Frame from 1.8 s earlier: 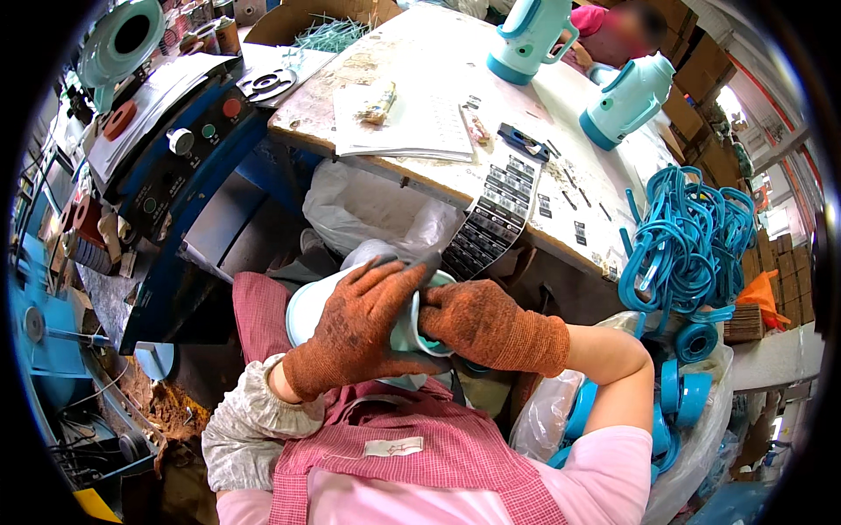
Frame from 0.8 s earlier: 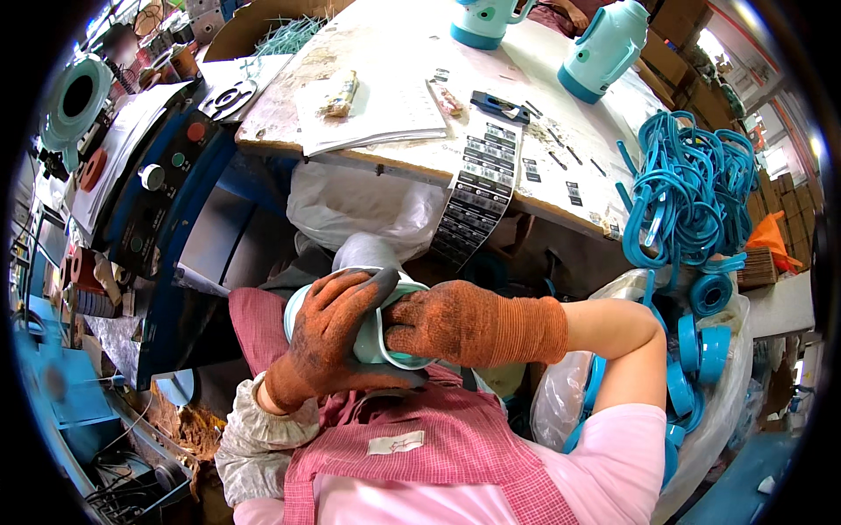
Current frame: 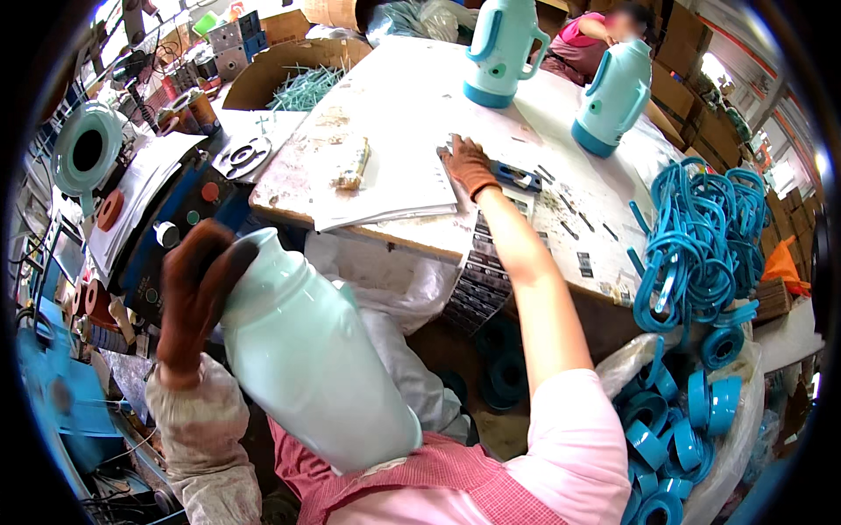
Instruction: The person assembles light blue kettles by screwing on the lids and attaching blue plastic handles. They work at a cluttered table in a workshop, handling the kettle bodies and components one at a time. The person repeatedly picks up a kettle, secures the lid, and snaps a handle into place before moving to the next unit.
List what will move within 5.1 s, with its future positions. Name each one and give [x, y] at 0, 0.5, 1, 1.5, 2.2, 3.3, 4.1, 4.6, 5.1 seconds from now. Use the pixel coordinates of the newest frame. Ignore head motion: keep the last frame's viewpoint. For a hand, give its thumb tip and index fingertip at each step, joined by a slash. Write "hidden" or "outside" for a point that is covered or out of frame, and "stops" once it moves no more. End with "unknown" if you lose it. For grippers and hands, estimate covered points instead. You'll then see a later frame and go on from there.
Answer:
light blue kettle body: [315, 357] [344, 381] [344, 381] [344, 381] [322, 370] [325, 360] [265, 61] [66, 181] [71, 157]
light blue kettle body with pink print: [87, 151] [87, 151] [87, 151] [87, 151] [87, 151] [87, 151] [113, 160] [315, 354] [315, 354]
left hand: [258, 274]/[244, 259] [435, 224]/[435, 188] [443, 231]/[439, 193] [371, 195]/[354, 175] [304, 430]/[281, 346] [310, 407]/[340, 351] [147, 240]/[137, 240] [388, 400]/[408, 375] [253, 263]/[243, 242]
right hand: [438, 152]/[452, 140] [444, 161]/[442, 149] [437, 138]/[429, 127] [427, 168]/[416, 145] [369, 382]/[335, 356] [388, 209]/[372, 183] [370, 66]/[370, 4] [147, 201]/[95, 189] [106, 170]/[73, 157]

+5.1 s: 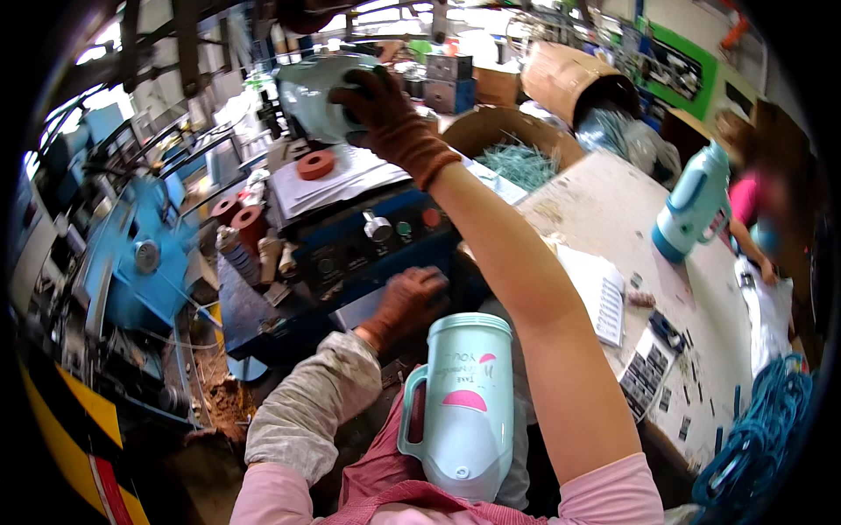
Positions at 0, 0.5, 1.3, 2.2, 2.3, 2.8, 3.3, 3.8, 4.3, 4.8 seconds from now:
light blue kettle body: [326, 97] [330, 112] [339, 141] stops
light blue kettle body with pink print: [467, 404] [467, 404] [469, 438] [468, 431] [469, 432] [463, 431] [466, 444] [456, 454] [488, 438] [503, 463]
round teal screw-on lid: hidden hidden [727, 487] [478, 344] [479, 344] [476, 346] [482, 354] [468, 368] [483, 346] [496, 330]
left hand: [441, 306]/[444, 284] [421, 250]/[421, 229] [459, 353]/[469, 323] [413, 415]/[437, 295] [412, 416]/[438, 296] [414, 404]/[436, 304] [458, 426]/[477, 335] [449, 416]/[454, 342] [403, 431]/[403, 412] [490, 421]/[501, 422]
right hand: [355, 138]/[332, 100] [593, 381]/[622, 353] unknown

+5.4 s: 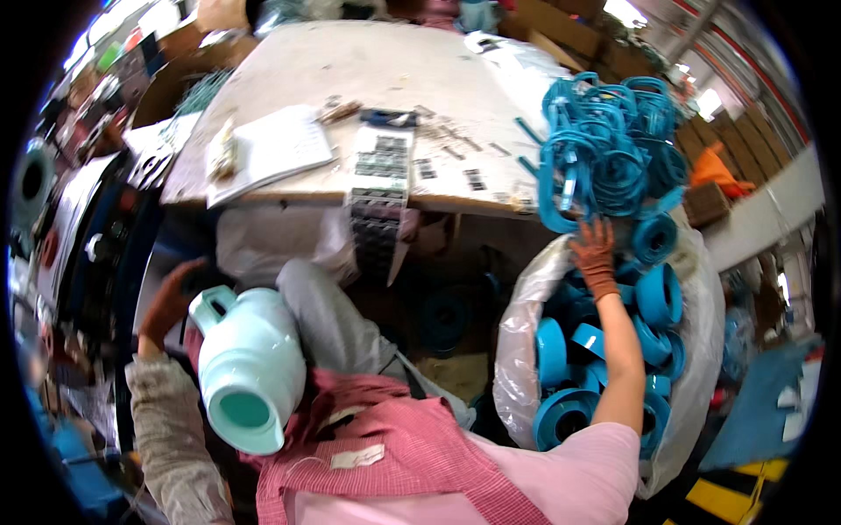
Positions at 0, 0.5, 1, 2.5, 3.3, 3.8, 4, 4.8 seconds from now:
light blue kettle body with pink print: [247, 367] [250, 386] [250, 386] [182, 335] [519, 98] [459, 6] stops
light blue kettle body: hidden hidden hidden hidden hidden hidden outside [178, 285]
round teal screw-on lid: hidden hidden hidden hidden [455, 178] [443, 51] stops
curved teal plastic handle: hidden hidden [502, 81] [49, 349] [479, 70] [453, 20] hidden hidden
left hand: [200, 293]/[204, 261] [156, 295]/[157, 263] [281, 318]/[266, 193] [131, 397]/[114, 379] [222, 476]/[212, 468] [249, 520]/[242, 516] outside [203, 438]/[184, 418]
right hand: [576, 252]/[571, 243] [593, 285]/[593, 284] [531, 224]/[508, 194] [194, 276]/[172, 244] [536, 117]/[576, 105] [328, 151]/[319, 143] [220, 341]/[214, 348] [262, 250]/[251, 247]

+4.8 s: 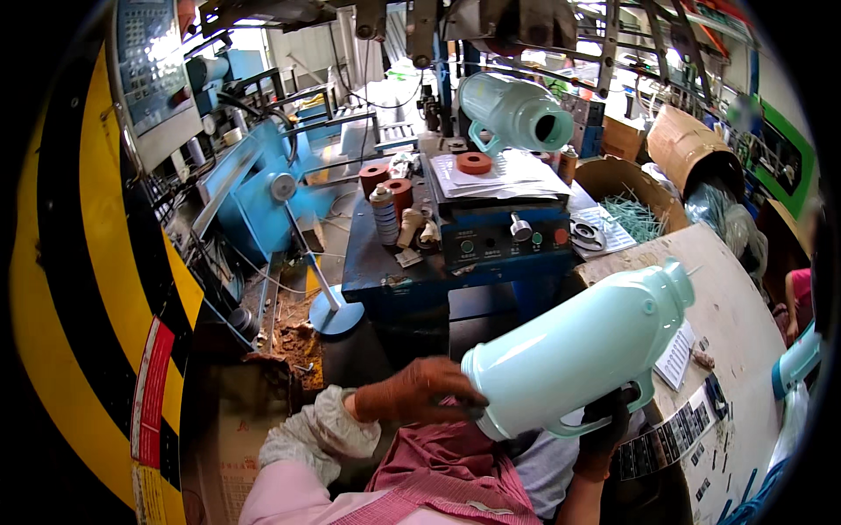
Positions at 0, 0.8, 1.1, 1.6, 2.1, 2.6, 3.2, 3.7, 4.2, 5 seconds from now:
light blue kettle body: [576, 352] [420, 383] [512, 304] [551, 342] [489, 412] [484, 416] [479, 416] [505, 355] [557, 430] [539, 433]
small black label: hidden hidden hidden hidden [702, 409] [583, 460] [508, 462] hidden hidden hidden
translucent sealing ring: hidden hidden hidden hidden hidden hidden hidden hidden [611, 428] [584, 437]
left hand: [465, 419]/[485, 402] [429, 396]/[412, 375] [538, 282]/[540, 235] [579, 278]/[592, 251] [528, 334]/[541, 329] [530, 319]/[533, 323] [514, 322]/[520, 330] [515, 282]/[508, 275] [566, 441]/[595, 399] [575, 469]/[623, 399]
right hand: [614, 397]/[610, 386] [479, 466]/[477, 435] [523, 444]/[532, 415] [692, 428]/[705, 419] [697, 409]/[707, 406] [599, 457]/[603, 446] [506, 471]/[527, 444] [587, 387]/[591, 385] [613, 424]/[609, 423] [584, 461]/[586, 444]

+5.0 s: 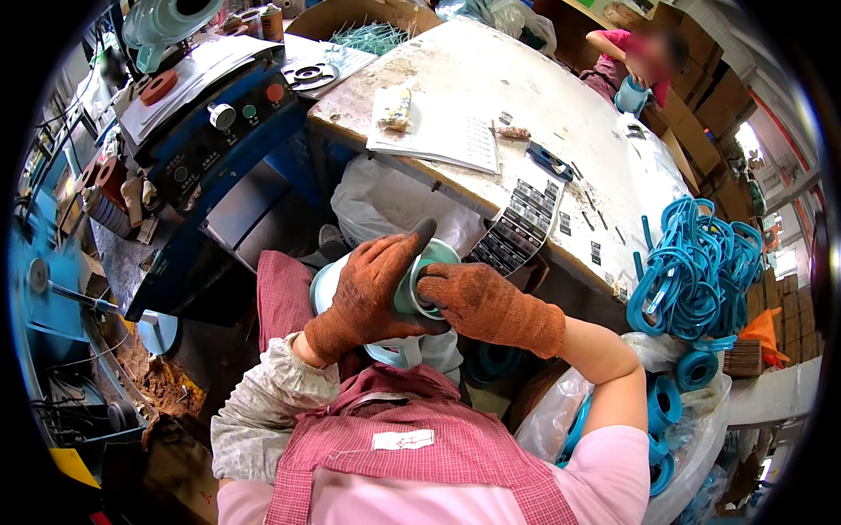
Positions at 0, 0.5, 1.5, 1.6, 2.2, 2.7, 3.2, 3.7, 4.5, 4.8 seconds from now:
light blue kettle body: [374, 299] [379, 296] [386, 301] [365, 279] [377, 295] [377, 295] [353, 281] [346, 273] [336, 293] [374, 305]
translucent sealing ring: [415, 286] [445, 262] hidden hidden hidden hidden hidden hidden hidden hidden
left hand: [433, 325]/[427, 224] [431, 327]/[414, 224] [388, 313]/[400, 267] [374, 280]/[366, 237] [454, 179]/[451, 157] [459, 192]/[475, 161] [317, 342]/[326, 251] [312, 334]/[349, 265] [288, 261]/[289, 235] [354, 295]/[332, 234]
right hand: [437, 310]/[423, 293] [446, 295]/[435, 262] [475, 176]/[455, 157] [498, 127]/[485, 109] [485, 138]/[488, 121] [497, 98]/[491, 81] [386, 308]/[375, 272] [394, 304]/[378, 272] [343, 171]/[340, 168] [396, 182]/[385, 142]

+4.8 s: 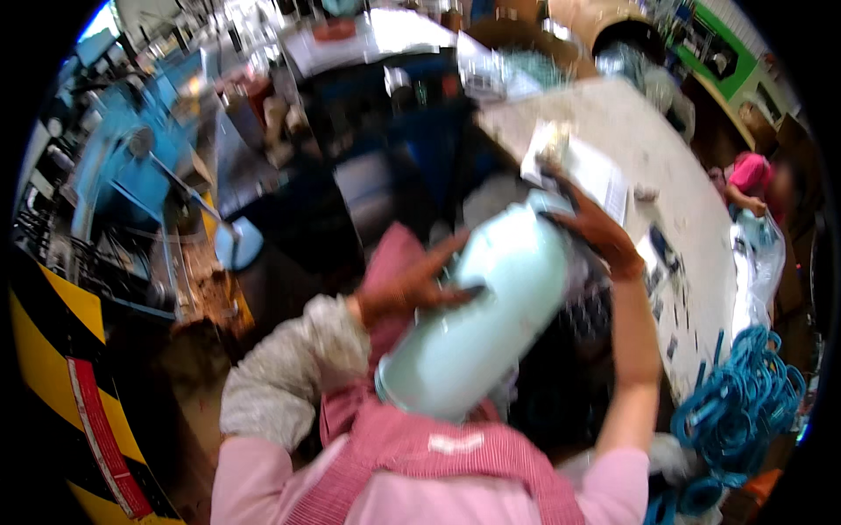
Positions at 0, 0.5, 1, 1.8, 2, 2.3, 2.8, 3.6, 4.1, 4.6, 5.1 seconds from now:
light blue kettle body: hidden outside [478, 283] [471, 264] [493, 275] [504, 298] [499, 295] [501, 245] [483, 279] [483, 283] [484, 293]
light blue kettle body: [480, 312] [594, 83] outside outside stops
round teal screw-on lid: hidden hidden hidden hidden hidden hidden outside [517, 178] [510, 172] [514, 179] [526, 187]
left hand: [472, 295]/[469, 234] outside [475, 375]/[488, 374] [419, 115]/[434, 97] [417, 115]/[423, 101] [427, 133]/[433, 118] [422, 162]/[429, 142] [477, 169]/[481, 123] [440, 232]/[474, 127] [457, 235]/[476, 143] [497, 265]/[515, 164]
right hand: [543, 213]/[543, 174] [670, 155]/[686, 125] [476, 47]/[465, 12] [446, 227]/[455, 181] [499, 260]/[519, 229] [598, 349]/[617, 339] [653, 507]/[676, 505] [558, 221]/[571, 184] [573, 205]/[558, 170] [568, 202]/[562, 171] [520, 265]/[569, 177]

